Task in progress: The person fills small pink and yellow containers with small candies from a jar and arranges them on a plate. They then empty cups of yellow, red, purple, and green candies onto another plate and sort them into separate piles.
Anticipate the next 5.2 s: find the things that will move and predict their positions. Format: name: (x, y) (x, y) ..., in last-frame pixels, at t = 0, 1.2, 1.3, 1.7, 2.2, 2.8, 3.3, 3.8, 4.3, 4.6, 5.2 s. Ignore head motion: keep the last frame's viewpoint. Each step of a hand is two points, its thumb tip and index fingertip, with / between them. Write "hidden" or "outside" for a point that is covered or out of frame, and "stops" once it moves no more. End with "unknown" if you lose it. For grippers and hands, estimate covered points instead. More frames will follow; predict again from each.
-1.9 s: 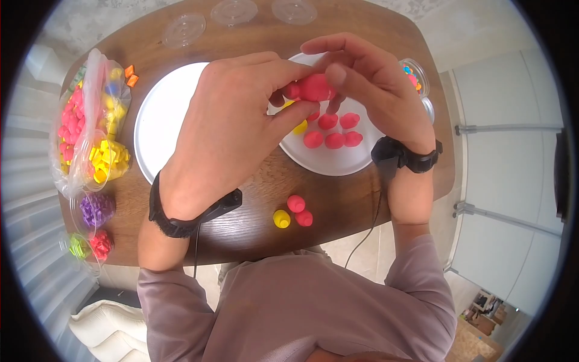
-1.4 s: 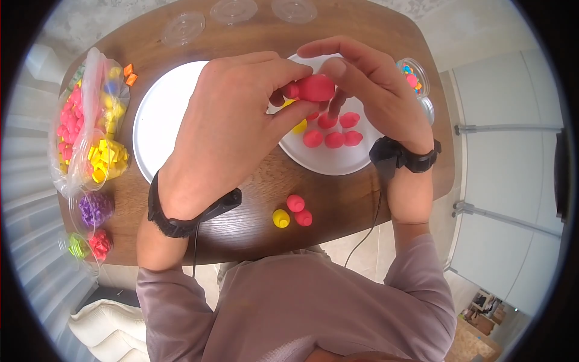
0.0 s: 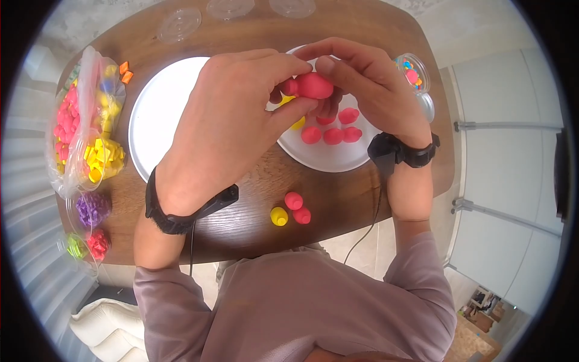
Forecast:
small pink bottle-shaped container: (309, 86) (285, 95) stops
left hand: (298, 103)/(308, 73) (271, 100)/(273, 87) (270, 97)/(271, 80) (268, 73)/(265, 54) outside unknown
right hand: (321, 61)/(300, 62) (321, 81)/(313, 64) (323, 82)/(314, 63) (325, 123)/(306, 89) (220, 315)/(203, 284) (79, 257)/(88, 244) (169, 253)/(159, 233) (282, 254)/(263, 247) (240, 284)/(223, 286) (221, 296)/(211, 273) (223, 290)/(222, 274)

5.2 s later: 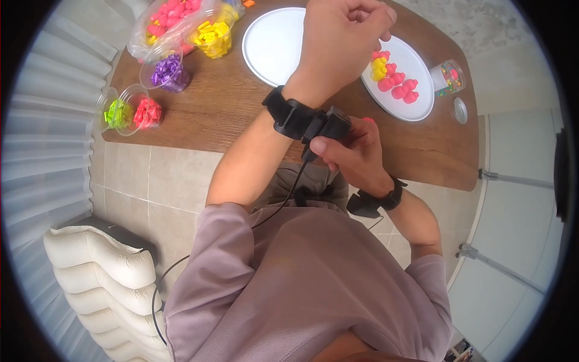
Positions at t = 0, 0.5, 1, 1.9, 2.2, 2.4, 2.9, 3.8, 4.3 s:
yellow bottle-shaped container top: (355, 130) (355, 130) (355, 130) (355, 130) (355, 130) (355, 130) (357, 131) (397, 52) (403, 54)
yellow cup-shaped container base: (350, 134) (350, 134) (350, 134) (350, 134) (350, 134) (350, 134) (349, 134) (400, 63) (407, 65)
left hand: (391, 8)/(389, 18) outside/(387, 9) outside/(379, 4) outside/(366, 3) (336, 3)/(347, 15) (349, 41)/(355, 44) (358, 136)/(360, 118) (401, 59)/(406, 53) (407, 65)/(413, 55)
right hand: (311, 145)/(311, 136) (325, 136)/(323, 126) (336, 117)/(330, 115) (324, 121)/(321, 121) (375, 136)/(376, 127) (403, 131)/(404, 126) (388, 123)/(386, 119) (408, 60)/(393, 60) (417, 64)/(398, 61)

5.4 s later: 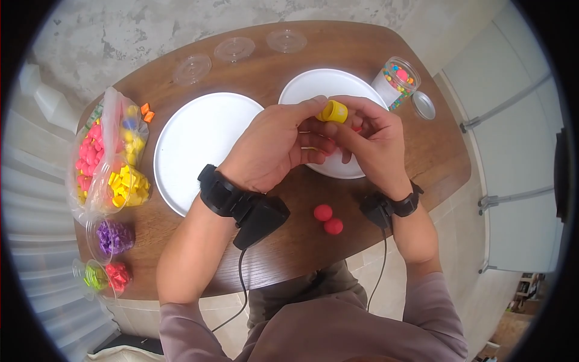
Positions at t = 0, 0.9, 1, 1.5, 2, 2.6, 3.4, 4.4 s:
yellow bottle-shaped container top: (323, 112) (321, 113) (321, 114) (323, 115) (324, 114) (311, 98) (322, 103) (323, 98)
yellow cup-shaped container base: (337, 112) (334, 116) (333, 116) (336, 116) (341, 112) (335, 116) (334, 122) (433, 77)
left hand: (319, 99)/(336, 116) (317, 103)/(336, 118) (317, 105)/(336, 119) (318, 103)/(338, 118) (318, 101)/(337, 116) (321, 93)/(328, 113) (336, 108)/(337, 114) (332, 101)/(335, 111)
right hand: (332, 126)/(330, 100) (333, 128)/(332, 104) (331, 130)/(330, 104) (333, 132)/(329, 100) (337, 129)/(333, 97) (330, 130)/(327, 106) (329, 134)/(324, 109) (430, 74)/(436, 73)

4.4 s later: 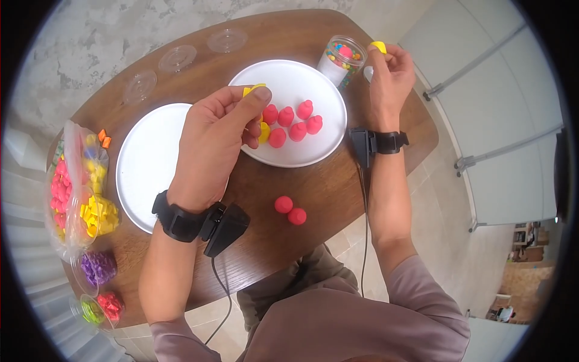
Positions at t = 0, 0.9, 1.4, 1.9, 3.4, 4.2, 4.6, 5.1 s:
yellow bottle-shaped container top: (254, 91) (259, 92) (276, 99) (280, 102) (235, 120) stops
yellow cup-shaped container base: (378, 48) (313, 74) (288, 98) (290, 103) (238, 124) stops
left hand: (262, 92)/(270, 101) (265, 93)/(271, 102) (276, 103)/(280, 110) (281, 110)/(285, 116) (227, 129)/(221, 115) (235, 121)/(227, 108) (343, 314)/(342, 308) (334, 332)/(338, 328)
right hand: (374, 45)/(382, 44) (320, 76)/(310, 59) (289, 108)/(277, 82) (287, 110)/(278, 100) (312, 65)/(292, 89) (314, 65)/(296, 86) stops

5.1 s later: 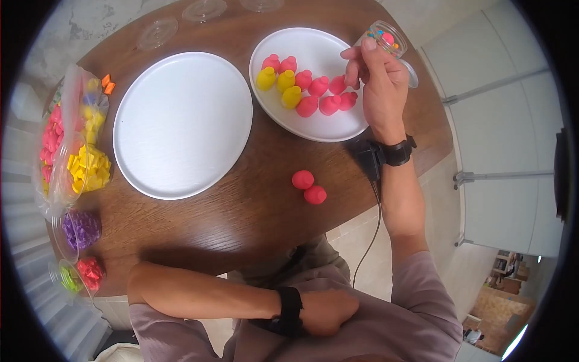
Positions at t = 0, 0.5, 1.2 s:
left hand: (330, 324)/(333, 320) (334, 322)/(338, 316) (368, 333)/(365, 319)

